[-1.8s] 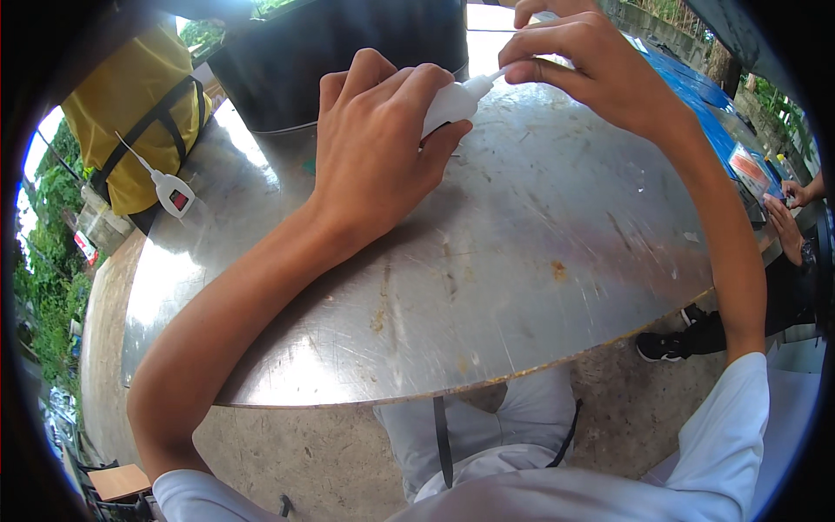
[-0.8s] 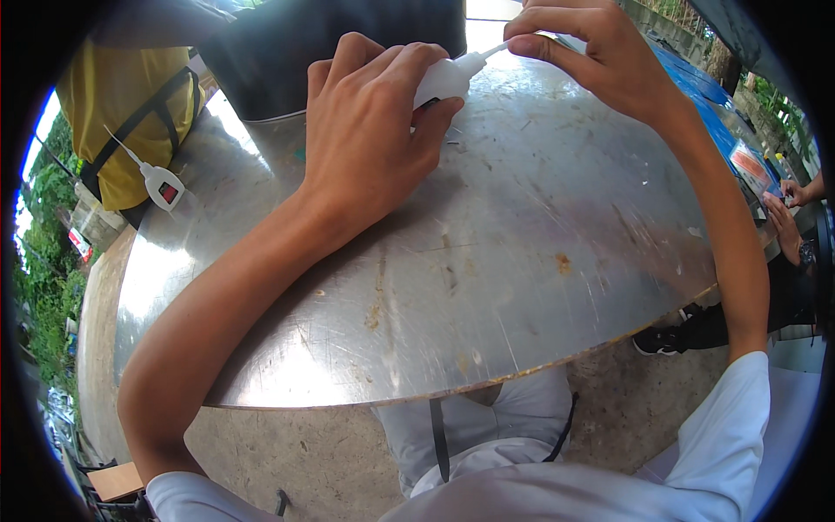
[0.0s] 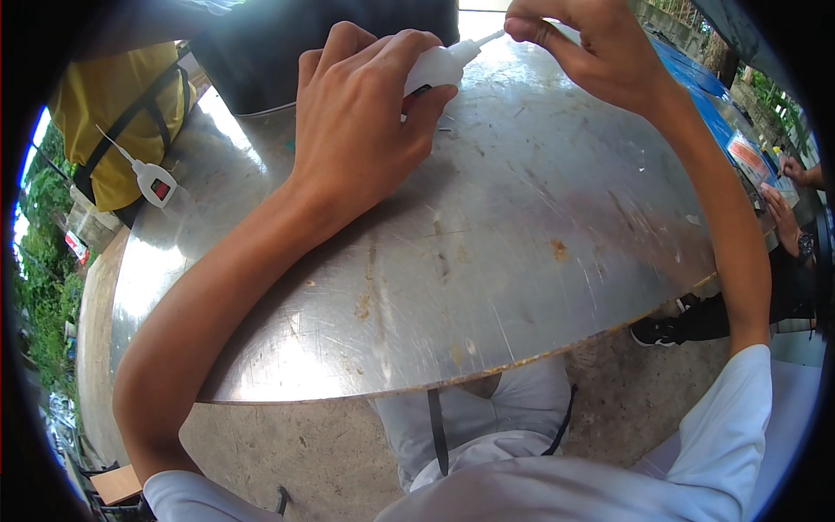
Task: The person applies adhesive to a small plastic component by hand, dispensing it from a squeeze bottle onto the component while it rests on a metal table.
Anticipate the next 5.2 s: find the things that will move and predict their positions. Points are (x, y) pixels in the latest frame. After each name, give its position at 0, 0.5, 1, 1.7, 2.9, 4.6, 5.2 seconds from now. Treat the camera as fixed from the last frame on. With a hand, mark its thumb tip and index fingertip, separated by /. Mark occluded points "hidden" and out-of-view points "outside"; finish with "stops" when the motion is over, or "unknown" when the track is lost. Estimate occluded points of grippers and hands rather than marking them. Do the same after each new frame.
right hand: (510, 28)/(518, 26) (511, 23)/(511, 6) (513, 16)/(515, 8) (510, 12)/(522, 8) (513, 20)/(514, 7) (507, 23)/(508, 13) (503, 36)/(504, 26)

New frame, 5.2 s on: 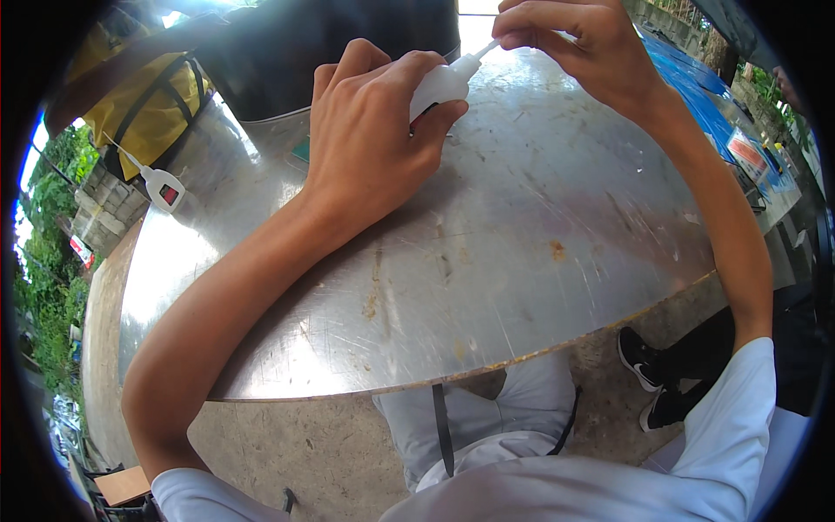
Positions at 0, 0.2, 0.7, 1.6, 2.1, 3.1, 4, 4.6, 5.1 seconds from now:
white squeeze glue bottle with long nozzle: (433, 91) (433, 95) (438, 92) (436, 95) (416, 80) (402, 47) (389, 54) (378, 52) (401, 60)
teal plastic squeegee with black felt edge: (301, 151) (301, 151) (301, 151) (301, 151) (301, 151) (376, 146) (469, 69) outside outside
left hand: (460, 106)/(442, 60) (459, 108)/(442, 65) (469, 107)/(446, 63) (459, 108)/(444, 67) (440, 66)/(428, 52) (405, 13)/(418, 20) (391, 25)/(410, 29) (376, 22)/(394, 26) (400, 28)/(408, 38)
right hand: (502, 42)/(502, 33) (502, 45)/(504, 37) (501, 37)/(506, 33) (503, 40)/(505, 43) outside (422, 165)/(396, 138) (476, 74)/(480, 33) outside outside

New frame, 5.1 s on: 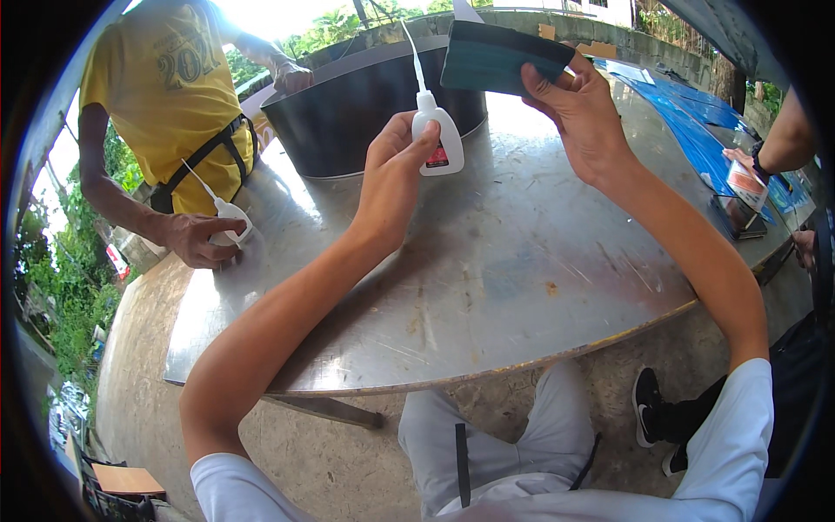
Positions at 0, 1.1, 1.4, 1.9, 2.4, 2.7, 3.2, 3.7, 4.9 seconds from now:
white squeeze glue bottle with long nozzle: (437, 141) (449, 145) (446, 144) (442, 142) (429, 152) (424, 162) (425, 164) stops
teal plastic squeegee with black felt edge: (504, 61) (505, 70) (503, 68) (508, 72) (505, 92) (507, 96) (510, 92) (505, 91) (491, 103)
left hand: (436, 118)/(442, 123) (443, 117)/(462, 128) (441, 115)/(459, 127) (444, 118)/(453, 125) (438, 138)/(425, 130) (431, 164)/(415, 147) (434, 166)/(413, 150) (416, 120)/(381, 104) (459, 154)/(446, 145)
right hand: (524, 69)/(528, 55) (510, 86)/(518, 66) (511, 85)/(519, 66) (515, 71)/(525, 55) (522, 79)/(547, 62) (524, 78)/(538, 72) (529, 75)/(535, 79) (517, 76)/(538, 66) (502, 94)/(523, 58)

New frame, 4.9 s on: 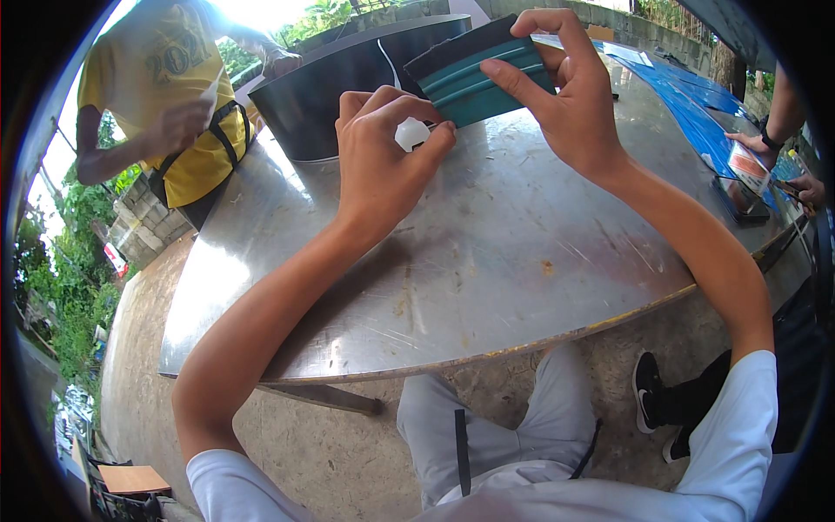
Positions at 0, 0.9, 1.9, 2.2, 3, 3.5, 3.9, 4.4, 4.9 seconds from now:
teal plastic squeegee with black felt edge: (479, 74) (477, 74) (519, 86) (530, 75) (509, 71) (491, 65) (470, 66) (473, 66) (493, 61)
left hand: (448, 129)/(435, 121) (433, 129)/(431, 120) (431, 142)/(421, 135) (433, 141)/(422, 138) (405, 121)/(401, 118) (405, 124)/(396, 122) (433, 126)/(424, 119) (437, 126)/(436, 120) (436, 115)/(437, 107)
right hand: (490, 65)/(512, 28) (489, 69)/(512, 30) (472, 88)/(492, 45) (467, 90)/(487, 46) (455, 122)/(471, 82) (469, 109)/(477, 69) (501, 73)/(513, 39) (505, 66)/(518, 37) (524, 53)/(534, 33)

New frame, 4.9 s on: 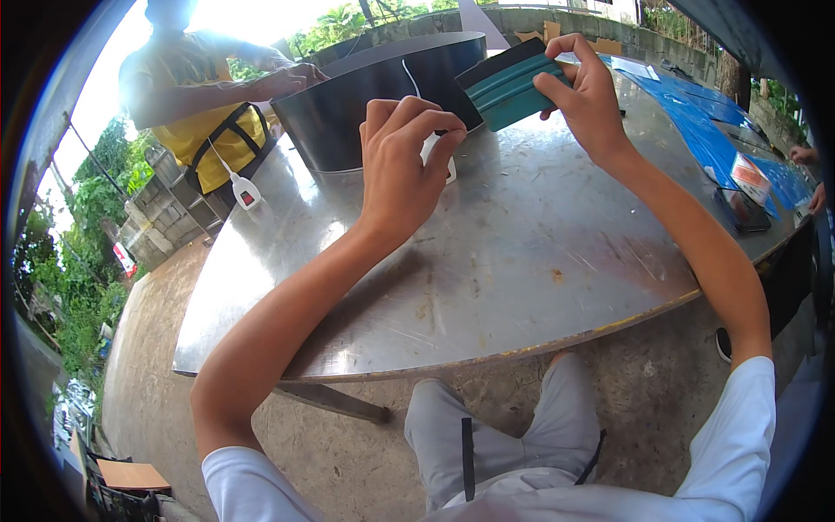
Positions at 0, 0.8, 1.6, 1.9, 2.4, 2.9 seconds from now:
teal plastic squeegee with black felt edge: (510, 85) (511, 92) (525, 157) stops
left hand: (455, 134)/(457, 126) (473, 145)/(460, 138) (469, 148)/(466, 140) (458, 148)/(469, 135) (468, 158)/(481, 134) (469, 151)/(482, 142)
right hand: (537, 75)/(546, 55) (530, 79)/(539, 60) (540, 142)/(542, 128) (507, 132)/(510, 128) (495, 141)/(495, 132) (498, 144)/(501, 141)

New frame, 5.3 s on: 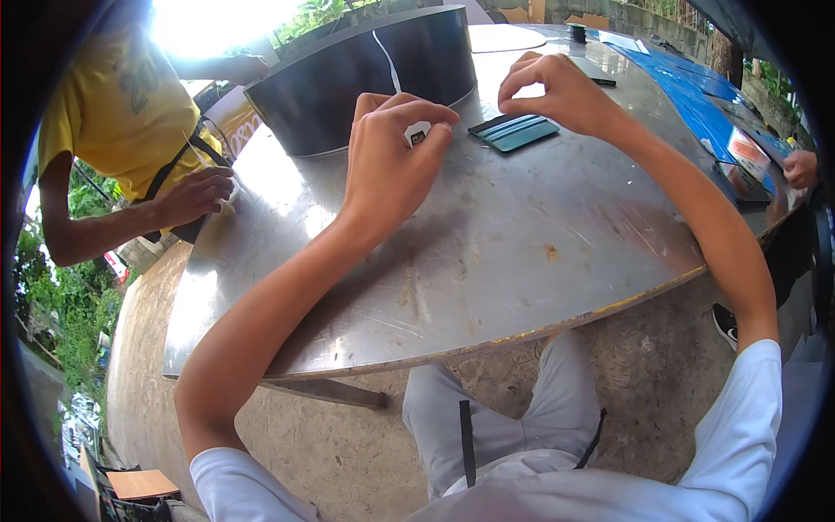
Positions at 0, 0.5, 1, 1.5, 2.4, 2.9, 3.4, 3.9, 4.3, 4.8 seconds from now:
left hand: (442, 127)/(451, 119) (451, 131)/(446, 122) (467, 132)/(445, 139) (462, 130)/(447, 132) (448, 110)/(453, 143) (452, 117)/(457, 139) (473, 135)/(476, 154) (475, 137)/(480, 150) (472, 142)/(473, 146) (497, 165)/(491, 154)
right hand: (506, 108)/(508, 103) (509, 120)/(504, 114) (500, 111)/(507, 113) (508, 126)/(515, 120) (499, 114)/(508, 109) (484, 148)/(483, 130) (485, 154)/(485, 137) (491, 157)/(485, 137) (492, 144)/(492, 131) (495, 160)/(492, 135)

